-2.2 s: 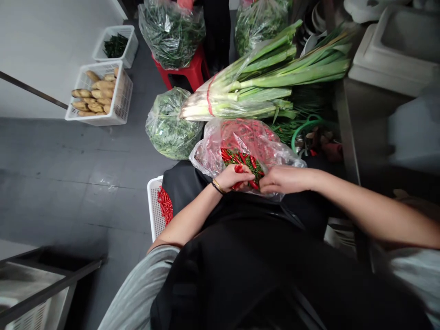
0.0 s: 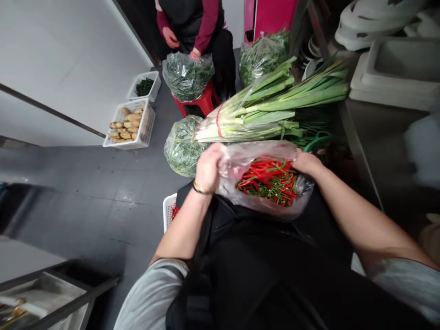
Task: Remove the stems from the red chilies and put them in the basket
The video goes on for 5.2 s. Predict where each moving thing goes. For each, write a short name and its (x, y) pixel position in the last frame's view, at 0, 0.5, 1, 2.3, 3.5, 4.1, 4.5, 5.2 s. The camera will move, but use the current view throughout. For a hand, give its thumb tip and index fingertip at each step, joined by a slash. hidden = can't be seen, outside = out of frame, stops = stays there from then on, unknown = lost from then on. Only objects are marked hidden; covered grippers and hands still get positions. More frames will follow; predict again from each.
clear plastic bag of red chilies: (265, 180) (261, 179) (262, 177) (251, 177) (256, 178) (259, 167) (268, 169) (250, 187)
left hand: (223, 158)/(217, 160) (218, 171)/(214, 176) unknown
right hand: (283, 161)/(293, 152) (307, 159)/(302, 158) (283, 216)/(286, 186) (259, 171)/(257, 152) (296, 169)/(296, 161) (365, 91)/(326, 95) (379, 111)/(370, 81) (278, 167)/(279, 161)

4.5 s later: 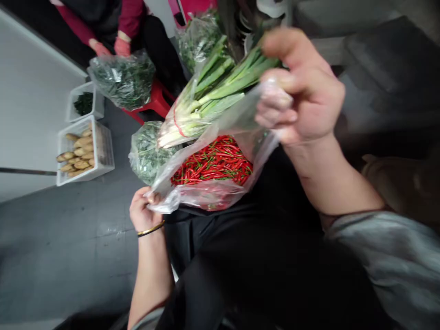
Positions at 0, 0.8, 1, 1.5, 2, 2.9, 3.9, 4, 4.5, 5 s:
clear plastic bag of red chilies: (214, 167) (220, 180) (215, 184) (218, 174) (215, 169) (220, 182) (214, 183) stops
handful of red chilies: hidden hidden hidden hidden hidden hidden (197, 198) (195, 197) (212, 200) (207, 200)
left hand: (150, 196)/(148, 193) (224, 229)/(231, 223) (197, 198)/(186, 183) (174, 171)/(177, 175) (167, 156)/(165, 165) (208, 240)/(209, 222) (200, 188)/(204, 195) (194, 187)/(199, 192) (218, 199)/(220, 197) (218, 198)/(214, 197)
right hand: (282, 86)/(264, 53) (242, 152)/(243, 145) (235, 161)/(227, 146) (225, 135)/(222, 139) (220, 127)/(218, 134) (263, 209)/(260, 207) (218, 183)/(221, 179) (214, 173)/(219, 169) (224, 196)/(230, 199) (225, 188)/(228, 186)

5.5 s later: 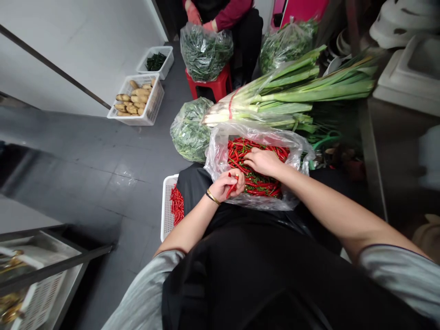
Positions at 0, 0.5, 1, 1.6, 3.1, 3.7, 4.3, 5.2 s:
handful of red chilies: (233, 183) (236, 181) (229, 169) (248, 171) (236, 175) (245, 164) (240, 162) (233, 169)
left hand: (241, 183)/(241, 185) (246, 174)/(244, 177) (244, 167)/(243, 165) (267, 174)/(259, 179) (250, 171)/(247, 173) (264, 161)/(254, 163) (255, 166)/(251, 163) (236, 161)/(237, 165)
right hand: (246, 164)/(247, 163) (249, 167)/(253, 166) (266, 163)/(266, 166) (259, 163)/(260, 168) (268, 168)/(268, 168) (260, 170)/(262, 170) (256, 165)/(258, 167) (264, 177)/(267, 177)

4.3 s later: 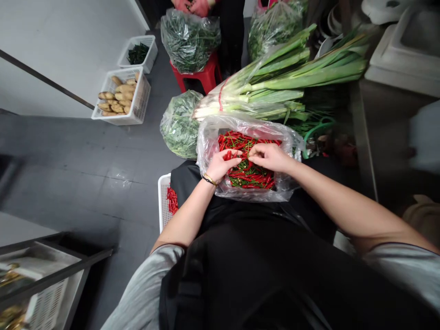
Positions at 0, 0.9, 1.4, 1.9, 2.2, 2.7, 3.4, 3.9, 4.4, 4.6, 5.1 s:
handful of red chilies: (230, 157) (223, 166) (234, 165) (227, 160) (231, 168) (219, 170) (232, 165) (221, 170) (220, 165) (226, 165) (230, 171)
left hand: (245, 160)/(241, 157) (225, 157)/(227, 160) (249, 160)/(246, 161) (241, 152)/(235, 154) (244, 158)/(242, 158) (230, 163)/(227, 161) (245, 154)/(240, 159) (228, 162)/(228, 158) (235, 161)/(231, 158) (240, 159)/(235, 159) (242, 165)/(238, 167)
right hand: (247, 159)/(250, 160) (256, 170)/(259, 170) (247, 164)/(248, 169) (263, 147)/(260, 158) (248, 166)/(250, 177) (252, 179)/(253, 175) (247, 176)/(252, 181) (260, 179)/(264, 178) (250, 162)/(250, 161) (259, 160)/(258, 160) (241, 168)/(248, 175)

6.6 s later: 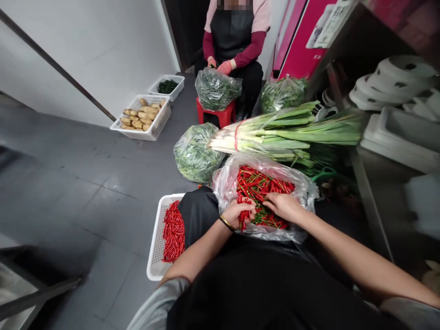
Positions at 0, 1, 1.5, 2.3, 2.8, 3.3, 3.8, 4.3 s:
handful of red chilies: (244, 211) (248, 208) (265, 218) (263, 212) (251, 214) (239, 222) (169, 222) hidden
left hand: (255, 208)/(254, 206) (259, 200)/(252, 201) (281, 220)/(272, 215) (275, 209)/(270, 208) (260, 215)/(251, 207) (255, 224)/(246, 216) (176, 221)/(168, 221) (253, 210)/(249, 199)
right hand: (264, 201)/(266, 201) (274, 204)/(282, 211) (274, 205)/(278, 211) (273, 198)/(274, 200) (273, 206)/(276, 208) (259, 205)/(257, 208) (244, 197)/(250, 196) (270, 201)/(267, 198)

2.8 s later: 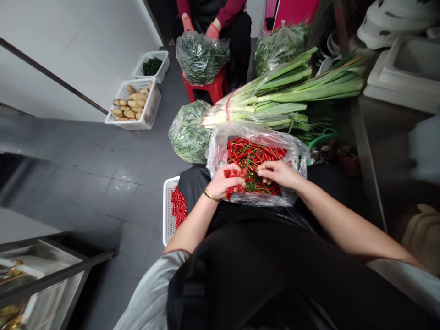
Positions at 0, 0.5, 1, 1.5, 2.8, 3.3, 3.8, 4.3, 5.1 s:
handful of red chilies: (234, 182) (223, 190) (168, 200) hidden hidden hidden hidden hidden hidden
handful of red chilies: hidden hidden hidden (246, 173) (232, 174) (255, 189) (240, 176) (241, 173) (241, 179)
left hand: (242, 181)/(235, 175) (236, 190)/(230, 184) (174, 199)/(167, 199) (236, 178)/(234, 169) (244, 167)/(244, 171) (261, 192)/(256, 195) (256, 179)/(251, 178) (251, 172)/(247, 176) (252, 170)/(251, 176)
right hand: (257, 172)/(262, 175) (243, 173)/(244, 177) (235, 169)/(241, 168) (251, 167)/(252, 166) (260, 163)/(263, 166) (257, 183)/(264, 187) (263, 174)/(265, 171) (254, 184)/(258, 191) (257, 179)/(259, 182)

